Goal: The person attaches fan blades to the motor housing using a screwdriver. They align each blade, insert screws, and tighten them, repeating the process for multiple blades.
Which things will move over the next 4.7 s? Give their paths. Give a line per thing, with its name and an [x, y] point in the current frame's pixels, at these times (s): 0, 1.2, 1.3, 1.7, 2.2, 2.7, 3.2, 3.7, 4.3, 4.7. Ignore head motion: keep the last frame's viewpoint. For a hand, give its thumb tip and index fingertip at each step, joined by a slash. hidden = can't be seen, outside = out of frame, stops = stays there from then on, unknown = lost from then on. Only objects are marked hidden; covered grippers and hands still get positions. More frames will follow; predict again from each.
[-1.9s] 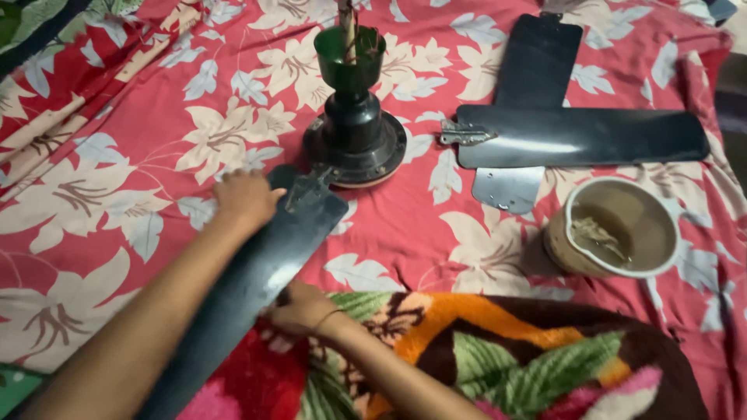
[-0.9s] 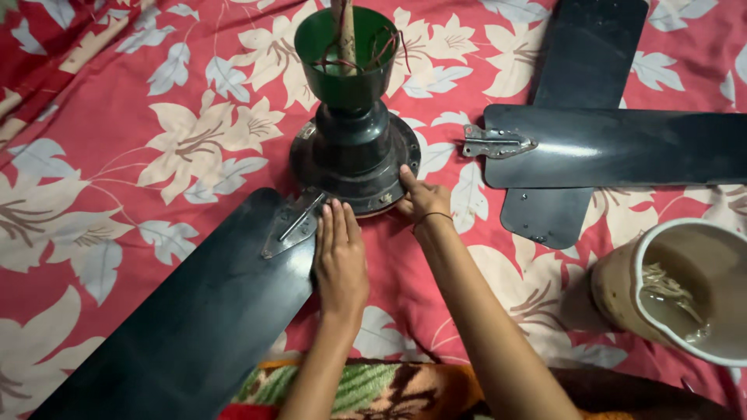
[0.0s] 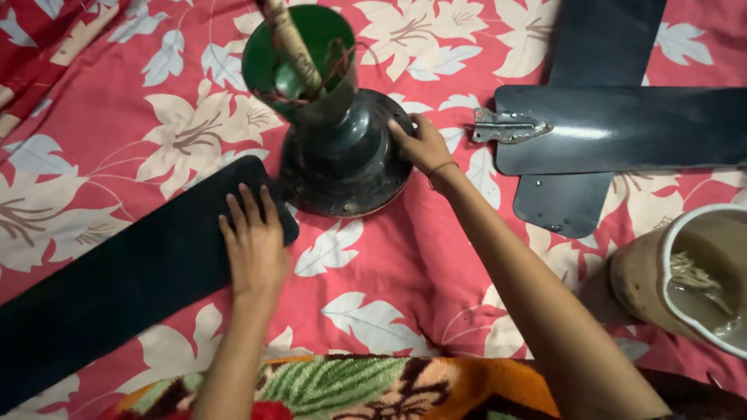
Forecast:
dark fan blade: [134, 280] [215, 256] stops
fan motor housing with downrod: [341, 140] [363, 218] [369, 219] [376, 227] stops
dark fan blade: [619, 128] [619, 128] [619, 128] [619, 128] [632, 131] [603, 139] [599, 145] [584, 149] [702, 109] outside
left hand: [279, 241]/[259, 183] [370, 286]/[332, 235] [384, 296]/[345, 243] [499, 262]/[490, 225] [538, 196]/[552, 113] [557, 188]/[574, 82] [566, 209]/[590, 93] [580, 199]/[586, 105] [650, 120]/[719, 73] outside
right hand: [390, 122]/[397, 130] [418, 211]/[415, 216] [429, 215]/[424, 217] [598, 162]/[577, 158] [705, 146]/[702, 143] [724, 167]/[719, 163] [704, 169]/[701, 162] [692, 174]/[686, 166] [742, 178]/[742, 168] outside

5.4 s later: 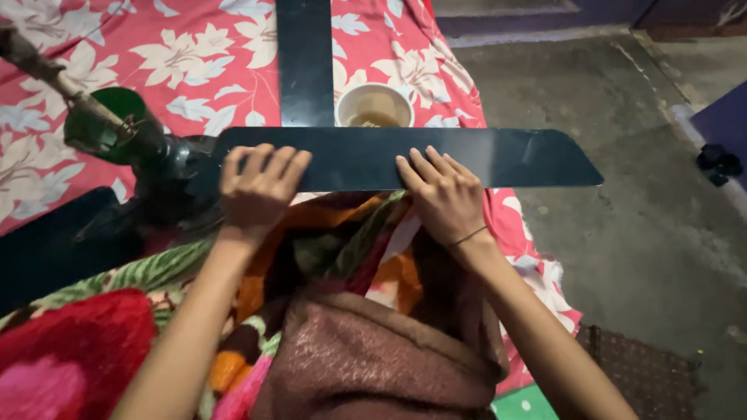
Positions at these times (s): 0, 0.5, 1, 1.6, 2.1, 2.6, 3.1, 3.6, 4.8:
dark fan blade: [403, 159] [380, 203] [397, 244] [405, 241] [381, 235] [372, 237] stops
left hand: [293, 168]/[300, 152] [220, 190]/[145, 183] [244, 196]/[223, 194] [222, 235]/[230, 242] [215, 241]/[232, 244] [215, 244]/[230, 249] [239, 229]/[248, 239] [263, 232]/[230, 245] [260, 230]/[226, 243]
right hand: [414, 182]/[402, 156] [414, 203]/[417, 178] [399, 229]/[412, 213] [321, 244]/[316, 193] [312, 244]/[307, 194] stops

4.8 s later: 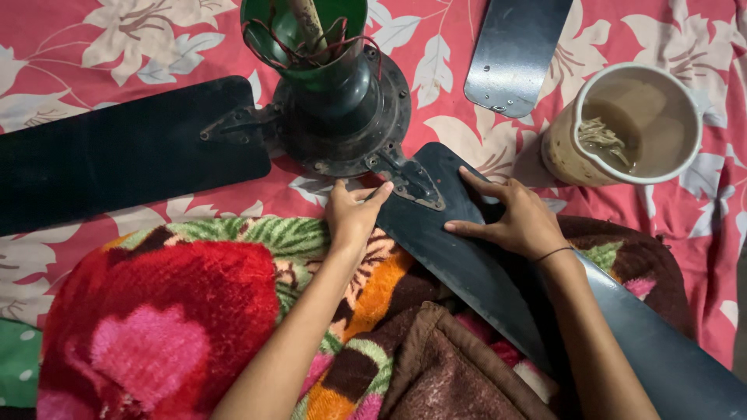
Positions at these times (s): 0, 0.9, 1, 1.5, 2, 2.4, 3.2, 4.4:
dark fan blade: [549, 286] [591, 330] [591, 330] [591, 330] [591, 330] [591, 330] [591, 330] [550, 297]
small screw: hidden hidden hidden [605, 231] [599, 229] [594, 227] hidden [352, 148]
left hand: [390, 185]/[345, 177] [424, 175]/[382, 135] [466, 173]/[436, 128] [636, 203]/[650, 160] [617, 212]/[625, 186] [615, 209]/[627, 169] [468, 193]/[461, 176] [349, 151]/[346, 141]
right hand: [451, 235]/[464, 170] [515, 200]/[535, 152] [563, 193]/[580, 157] [628, 249]/[630, 222] [594, 235]/[597, 228] [600, 237]/[599, 226] [572, 200]/[571, 174] [369, 223]/[399, 145]

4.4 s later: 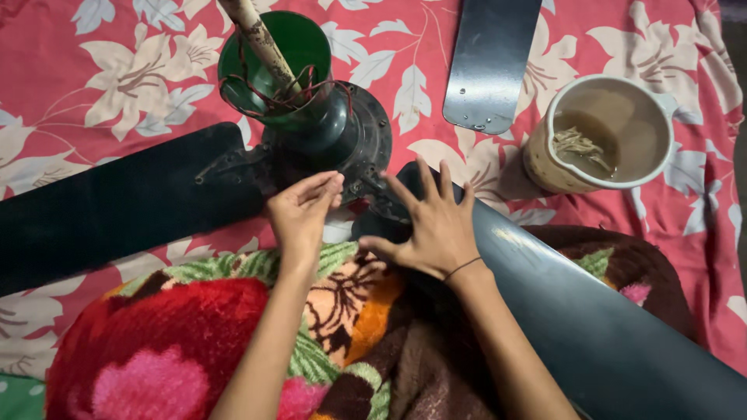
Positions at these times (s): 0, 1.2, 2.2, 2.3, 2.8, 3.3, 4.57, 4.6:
small screw: [342, 178] [354, 184] [360, 185] stops
left hand: [339, 181]/[336, 172] [352, 186]/[350, 176] [355, 198]/[358, 185] [354, 198]/[359, 184] [361, 191]/[357, 180] stops
right hand: [363, 250]/[386, 172] [371, 266]/[381, 190] stops

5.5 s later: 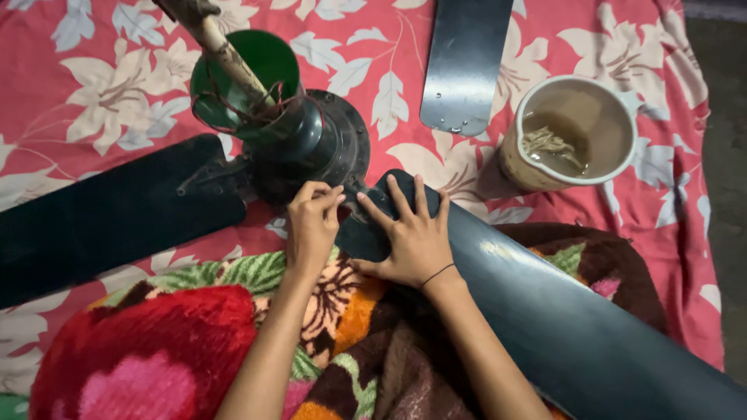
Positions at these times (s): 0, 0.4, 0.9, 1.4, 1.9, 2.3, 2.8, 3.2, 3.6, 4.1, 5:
dark fan blade: [525, 309] [536, 312] [499, 303] [499, 303] [499, 303] [506, 296] [537, 316] [540, 308] [586, 216] [595, 144] [578, 217]
plastic jug of murky water: [570, 134] [570, 134] [548, 135] [582, 78] [595, 74] stops
left hand: [342, 196]/[341, 187] [357, 189]/[350, 169] [448, 174]/[450, 168] [438, 164]/[438, 156] [321, 196]/[317, 185] [342, 312]/[337, 299] [330, 233]/[335, 193] [329, 210]/[343, 180] [341, 188]/[354, 156] [359, 187]/[334, 144] [421, 262]/[419, 246]
right hand: [356, 269]/[360, 195] [371, 244]/[386, 172] [572, 156]/[556, 168] [592, 116]/[577, 112] [553, 143]/[535, 155] [471, 225]/[476, 210] [448, 323]/[451, 228] [470, 336]/[436, 242] [519, 243]/[489, 196] [542, 176]/[507, 153] [494, 241]/[480, 207]

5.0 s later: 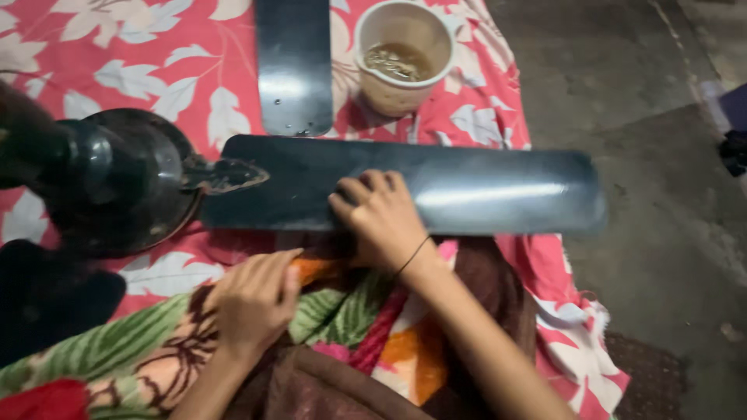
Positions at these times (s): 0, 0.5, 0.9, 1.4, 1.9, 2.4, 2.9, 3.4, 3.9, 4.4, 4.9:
fan motor housing with downrod: [105, 173] [105, 173] [105, 173] [105, 173] [105, 173] [105, 173] [105, 173] [105, 173] [105, 173] [105, 173] [128, 171]
dark fan blade: [405, 187] [399, 235] [401, 242] [398, 273] [398, 273] [398, 273] [398, 273] [385, 243] [388, 240] [412, 226] [402, 184]
yellow-handled screwdriver: hidden hidden hidden [451, 232] [494, 205] [388, 165] [182, 196] [165, 205] [197, 209] [183, 210] [107, 224]
left hand: [292, 270]/[290, 254] [328, 178]/[325, 174] [458, 184]/[445, 179] [466, 183]/[458, 178] [406, 185]/[400, 177] [243, 233]/[241, 221] [178, 215]/[178, 188] [178, 208]/[164, 202] [217, 217]/[196, 223] [200, 222]/[161, 228] [187, 247]/[75, 232]
right hand: [359, 228]/[336, 199] [348, 252]/[346, 218] [500, 242]/[510, 250] [467, 240]/[472, 227] [489, 207]/[496, 198] [410, 136]/[397, 141] [192, 187]/[211, 162] [220, 218]/[226, 152] [232, 211]/[229, 147] [306, 171]/[318, 152] [302, 152]/[306, 130]

